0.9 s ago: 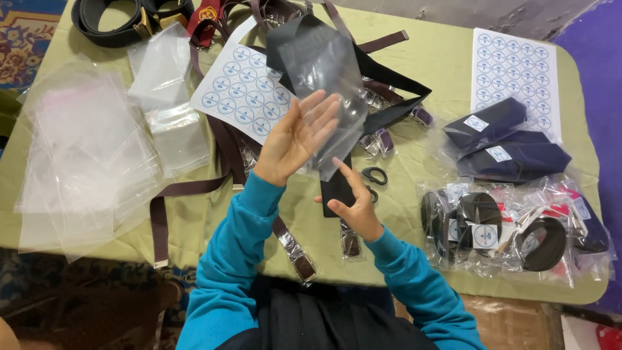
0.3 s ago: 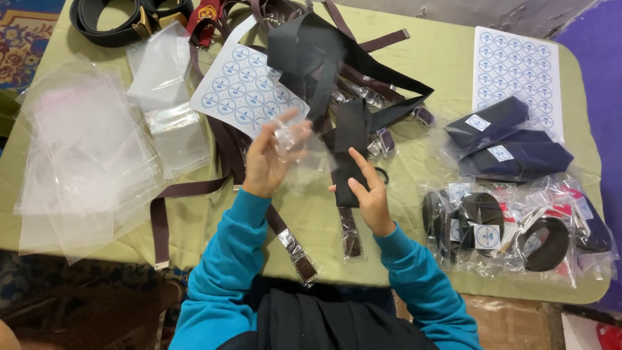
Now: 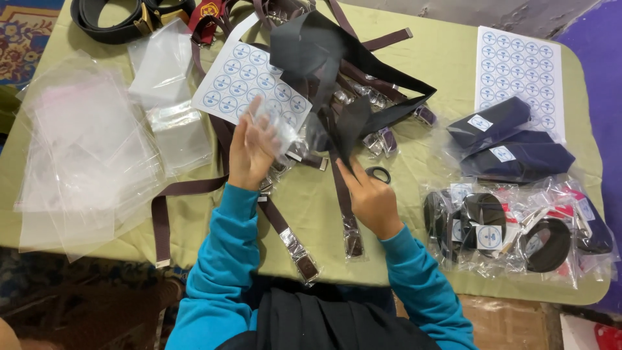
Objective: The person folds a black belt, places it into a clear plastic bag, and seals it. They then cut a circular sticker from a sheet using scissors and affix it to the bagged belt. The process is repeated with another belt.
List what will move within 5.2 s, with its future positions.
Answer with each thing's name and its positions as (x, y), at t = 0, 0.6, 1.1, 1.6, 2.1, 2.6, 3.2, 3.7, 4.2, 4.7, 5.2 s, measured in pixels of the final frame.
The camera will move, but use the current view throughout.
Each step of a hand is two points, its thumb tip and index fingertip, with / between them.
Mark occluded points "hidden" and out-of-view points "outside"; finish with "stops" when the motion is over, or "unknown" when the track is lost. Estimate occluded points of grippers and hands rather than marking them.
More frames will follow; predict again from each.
clear plastic bag: (279, 129) (271, 121) (286, 125) (270, 123) (273, 122) (271, 119) (297, 130) (303, 134) (282, 124) (268, 108) (290, 110)
folded black tie: (350, 134) (316, 165) (311, 172) (345, 184) (338, 186) (339, 190) (336, 192) (340, 191) (307, 161) (280, 130) (291, 117)
left hand: (249, 120)/(255, 95) (264, 126)/(256, 99) (288, 127)/(276, 108) (274, 121)/(256, 104) (284, 127)/(263, 108) (283, 127)/(263, 110) (306, 149)/(292, 113) (333, 167)/(324, 130) (302, 143)/(283, 111) (295, 142)/(277, 115) (339, 174)/(331, 145)
right hand: (358, 180)/(337, 164) (337, 189)/(340, 181) (318, 170)/(326, 152) (353, 164)/(362, 138) (344, 170)/(339, 152) (342, 174)/(333, 158) (336, 177)/(325, 165) (338, 173)/(355, 158) (338, 181)/(334, 170) (337, 177)/(333, 157) (337, 167)/(344, 162)

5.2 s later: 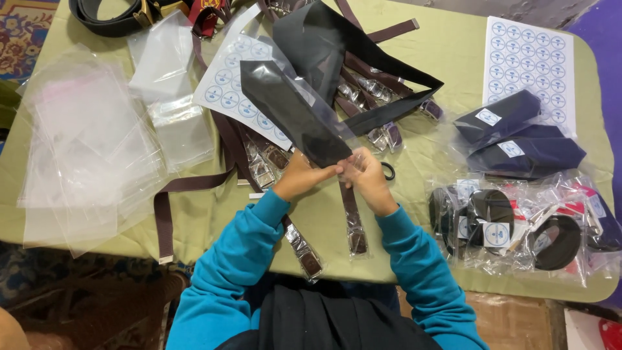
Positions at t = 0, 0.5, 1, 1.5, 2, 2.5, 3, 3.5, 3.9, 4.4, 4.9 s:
clear plastic bag: (294, 105) (315, 128) (472, 73) (437, 122) (433, 113) stops
folded black tie: (294, 113) (311, 119) (472, 69) (446, 115) (439, 109) stops
cut sheet of round stickers: (236, 83) (236, 83) (236, 83) (243, 76) (282, 92) (264, 127) (306, 141) (315, 151) (307, 153) (300, 152) (256, 105)
black-handled scissors: (387, 171) (387, 171) (387, 171) (387, 171) (373, 178) (369, 171) (373, 160) (363, 161) (360, 166) (396, 143) (352, 174)
loose black tie: (327, 41) (327, 41) (327, 41) (327, 41) (347, 53) stops
left hand: (343, 170)/(335, 140) (355, 190)/(358, 180) (309, 139)/(310, 136) (277, 131)/(278, 106) (299, 143)/(303, 145) (275, 133)/(242, 99) (301, 147)/(288, 110) (345, 182)/(345, 170) (349, 176)/(362, 200) (335, 161)/(340, 169) (300, 141)/(294, 154)
right hand: (341, 162)/(348, 157) (346, 159)/(354, 133) (419, 141)/(461, 120) (382, 152)/(407, 133) (368, 184)/(366, 163) (366, 183)/(366, 167) (357, 177)/(374, 134) (345, 164)/(359, 138) (352, 166)/(366, 139) (407, 144)/(393, 125) (364, 188)/(342, 177)

